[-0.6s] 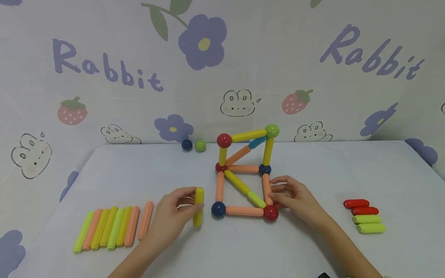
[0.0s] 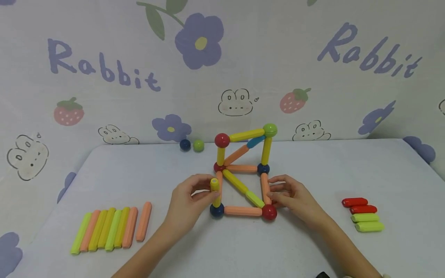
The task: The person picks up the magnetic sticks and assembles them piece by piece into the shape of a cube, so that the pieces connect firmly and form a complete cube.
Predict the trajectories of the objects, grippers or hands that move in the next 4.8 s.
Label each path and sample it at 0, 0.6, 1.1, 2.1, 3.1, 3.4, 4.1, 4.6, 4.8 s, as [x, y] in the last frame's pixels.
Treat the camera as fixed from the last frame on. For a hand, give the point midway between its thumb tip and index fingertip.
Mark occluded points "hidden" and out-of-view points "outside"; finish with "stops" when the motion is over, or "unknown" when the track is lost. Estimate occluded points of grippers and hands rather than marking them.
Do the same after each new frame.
dark blue magnetic ball: [185, 144] [185, 144] [185, 144] [186, 153] [202, 165] [212, 173] stops
left hand: [222, 181] [203, 139] [196, 139] [196, 150] [213, 164] [222, 172] [222, 170] [182, 168] [167, 176]

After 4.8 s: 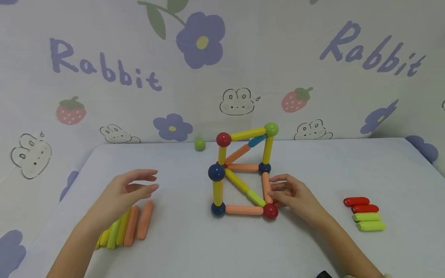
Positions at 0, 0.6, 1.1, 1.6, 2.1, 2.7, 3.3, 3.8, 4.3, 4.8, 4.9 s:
long peach magnetic stick: [145, 220] [146, 219] [158, 220] [174, 194] [196, 147] [216, 155] stops
left hand: [168, 175] [166, 199] [174, 208] [186, 178] [199, 136] [220, 144] [223, 148] [220, 148] [180, 169] [148, 193] [149, 195]
right hand: [269, 182] [269, 182] [269, 182] [269, 182] [269, 182] [268, 182] [269, 182] [269, 182] [289, 175] [336, 180] [340, 181]

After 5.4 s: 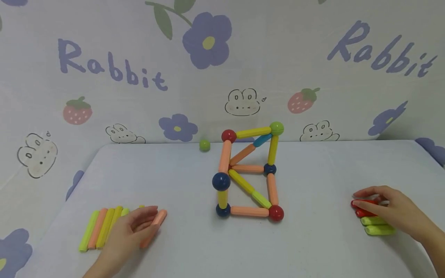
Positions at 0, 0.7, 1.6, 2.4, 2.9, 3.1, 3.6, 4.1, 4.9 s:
long peach magnetic stick: [154, 228] [185, 235] [250, 219] [252, 212] [252, 233] [251, 243] [245, 235] [202, 166] [213, 176]
short red magnetic stick: [364, 203] [359, 199] [292, 189] [276, 197] [266, 197] [261, 204] [252, 190] [185, 127] [209, 152]
left hand: [170, 208] [201, 219] [260, 209] [257, 205] [261, 211] [261, 210] [254, 200] [204, 144] [217, 161]
right hand: [347, 192] [342, 189] [286, 179] [270, 189] [267, 182] [263, 187] [268, 176] [267, 180] [267, 180]

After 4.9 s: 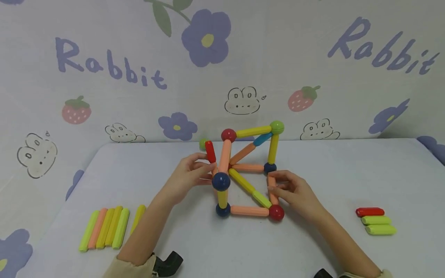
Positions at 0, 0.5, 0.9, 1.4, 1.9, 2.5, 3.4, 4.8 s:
long yellow magnetic stick: [222, 198] [222, 198] [222, 198] [222, 198] [222, 198] [215, 184] [214, 172] [222, 149]
dark blue magnetic ball: [221, 181] [221, 181] [221, 181] [221, 181] [221, 181] [214, 166] [213, 155] [221, 132]
long peach magnetic stick: [225, 156] [225, 156] [225, 156] [225, 156] [225, 156] [228, 147] [234, 141] [248, 133]
long peach magnetic stick: [216, 176] [221, 168] hidden hidden hidden [226, 172] [229, 164] [238, 153]
short red magnetic stick: [210, 151] [221, 151] [222, 150] hidden hidden [234, 148] [242, 145] [259, 143]
left hand: [218, 159] [224, 161] [225, 162] [228, 163] [230, 182] [225, 172] [217, 179] [179, 172]
right hand: [268, 178] [268, 178] [268, 178] [269, 178] [268, 176] [269, 179] [285, 179] [271, 184]

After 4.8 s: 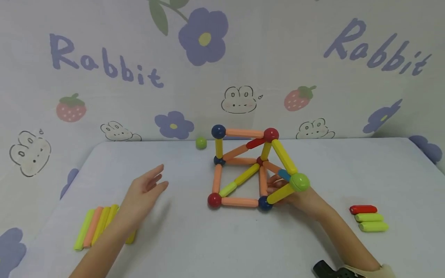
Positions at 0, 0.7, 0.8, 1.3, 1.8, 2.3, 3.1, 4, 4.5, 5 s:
long yellow magnetic stick: [131, 236] [144, 222] [147, 222] [179, 199] [211, 183] stops
green magnetic ball: [201, 143] [201, 143] [201, 143] [201, 143] [201, 143] [201, 143] [201, 143] [204, 155] [207, 168] [207, 169]
left hand: [176, 171] [162, 210] [163, 211] [191, 188] [218, 176] [216, 157] [208, 139] [211, 154] [213, 165] [185, 174]

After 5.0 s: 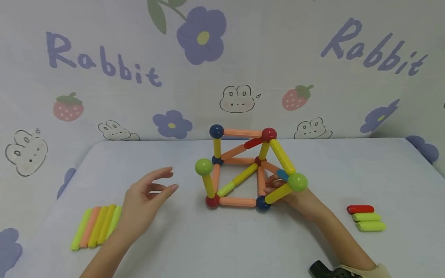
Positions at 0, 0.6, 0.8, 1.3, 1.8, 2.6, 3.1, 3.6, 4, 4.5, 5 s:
long lime-green magnetic stick: [115, 221] [115, 226] [121, 222] [138, 229] [159, 183] [204, 148] [214, 151] stops
long yellow magnetic stick: [106, 225] [106, 225] [106, 225] [106, 225] [106, 225] [106, 225] [106, 225] [106, 225] [106, 225] [106, 225] [131, 228]
left hand: [184, 173] [135, 203] [141, 205] [157, 215] [173, 167] [208, 138] [218, 141] [211, 146] [167, 161] [126, 197] [148, 214]
right hand: [265, 181] [264, 181] [265, 180] [265, 182] [265, 181] [264, 181] [264, 180] [264, 180] [263, 180] [262, 180] [262, 191]

